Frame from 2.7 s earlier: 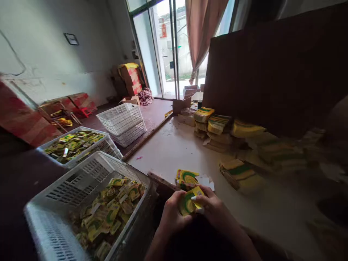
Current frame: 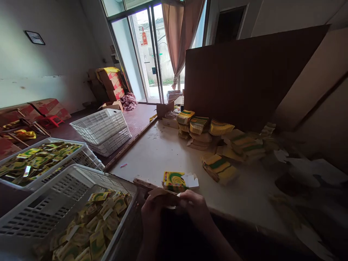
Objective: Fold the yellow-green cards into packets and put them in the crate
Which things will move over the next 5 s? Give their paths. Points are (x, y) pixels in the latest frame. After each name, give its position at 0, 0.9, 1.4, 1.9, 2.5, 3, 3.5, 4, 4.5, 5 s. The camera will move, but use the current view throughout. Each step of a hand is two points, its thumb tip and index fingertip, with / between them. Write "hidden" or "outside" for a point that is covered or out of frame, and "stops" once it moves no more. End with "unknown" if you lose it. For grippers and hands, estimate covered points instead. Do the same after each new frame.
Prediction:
yellow-green card: (166, 197) (179, 200) (177, 202) (180, 207) (139, 211) (96, 215) stops
yellow-green card: (178, 180) (178, 180) (178, 180) (178, 180) (177, 179) (175, 179) (158, 202) (162, 195) (174, 193) (179, 199)
left hand: (165, 194)/(163, 192) (183, 215)/(181, 196) (178, 208)/(171, 192) (178, 220)/(179, 201) (125, 194)/(138, 180) (169, 192)/(170, 189) (143, 198)/(150, 186) (154, 196)/(159, 190) (175, 210)/(164, 183) (185, 214)/(179, 191)
right hand: (182, 197)/(177, 200) (179, 196)/(169, 188) (180, 202)/(171, 195) (184, 216)/(176, 212) (187, 188)/(180, 177) (186, 187)/(182, 175) (168, 223)/(165, 195) (171, 211)/(169, 201) (181, 196)/(178, 202) (179, 200)/(171, 194)

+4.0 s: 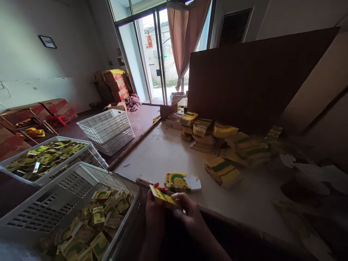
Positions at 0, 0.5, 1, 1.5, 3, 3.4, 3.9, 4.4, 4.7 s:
yellow-green card: (164, 196) (175, 195) (181, 201) (176, 207) (98, 214) stops
yellow-green card: (181, 181) (181, 181) (181, 181) (181, 181) (177, 181) (157, 205) (158, 200) (174, 198) (180, 200)
left hand: (156, 197)/(160, 191) (176, 212)/(165, 185) (187, 217)/(180, 194) (185, 211)/(180, 197) (162, 191)/(159, 187) (147, 203)/(154, 189) unknown
right hand: (172, 213)/(170, 203) (183, 199)/(180, 205) (181, 202)/(172, 196) (177, 213)/(171, 194) (185, 189)/(181, 179) (169, 223)/(166, 198) (169, 215)/(166, 207) (184, 196)/(181, 201) (181, 202)/(186, 181)

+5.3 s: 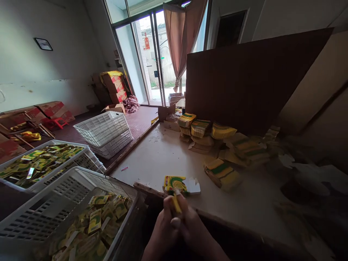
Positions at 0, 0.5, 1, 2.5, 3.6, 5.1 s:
yellow-green card: (176, 205) (179, 205) (148, 191) hidden hidden hidden
yellow-green card: (179, 184) (179, 184) (179, 184) (159, 198) (181, 206) (177, 210)
left hand: (178, 214)/(176, 202) (176, 216)/(175, 200) (155, 206)/(149, 190) (152, 205)/(157, 195) (188, 225)/(182, 197) (175, 220)/(175, 194)
right hand: (172, 215)/(171, 193) (181, 215)/(174, 204) (177, 204)/(178, 179) (168, 220)/(166, 208) (180, 206)/(172, 197) (183, 224)/(170, 206)

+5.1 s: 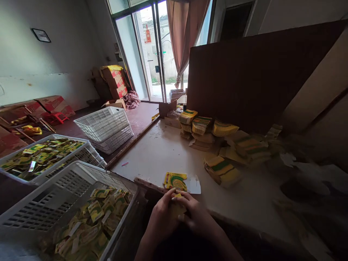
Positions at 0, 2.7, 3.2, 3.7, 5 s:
yellow-green card: (179, 182) (176, 197) (187, 200) (182, 203) (183, 203)
left hand: (175, 214)/(175, 189) (179, 213)/(173, 190) (183, 211)/(183, 193) (182, 212)/(181, 197) (178, 216)/(180, 197)
right hand: (183, 218)/(170, 201) (179, 207)/(173, 205) (177, 206)/(171, 200) unknown

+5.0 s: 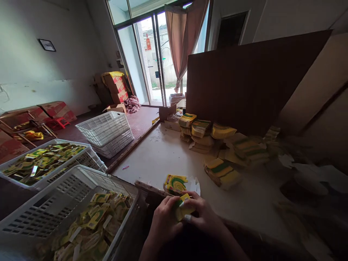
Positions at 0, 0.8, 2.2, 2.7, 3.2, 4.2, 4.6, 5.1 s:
yellow-green card: (183, 206) (85, 243) hidden hidden hidden hidden hidden hidden
yellow-green card: (179, 184) (177, 184) hidden (169, 195) (179, 193) (184, 200) (178, 212) (183, 204)
left hand: (179, 219)/(180, 200) (142, 192)/(145, 187) unknown
right hand: (186, 218)/(181, 210) (185, 195)/(180, 182) unknown

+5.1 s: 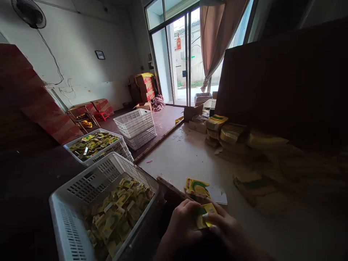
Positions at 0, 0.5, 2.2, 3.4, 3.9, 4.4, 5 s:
yellow-green card: (205, 215) (152, 192) hidden hidden hidden hidden hidden
yellow-green card: (202, 191) (202, 191) (177, 205) (213, 217) (201, 212) (203, 218) hidden
left hand: (204, 232)/(201, 209) (149, 205)/(157, 183) (166, 203)/(177, 193) (216, 237)/(210, 211) (204, 222)/(195, 203) (202, 235)/(201, 211) (145, 192)/(155, 183)
right hand: (209, 223)/(202, 222) (207, 201)/(207, 188) (185, 228)/(182, 210) unknown

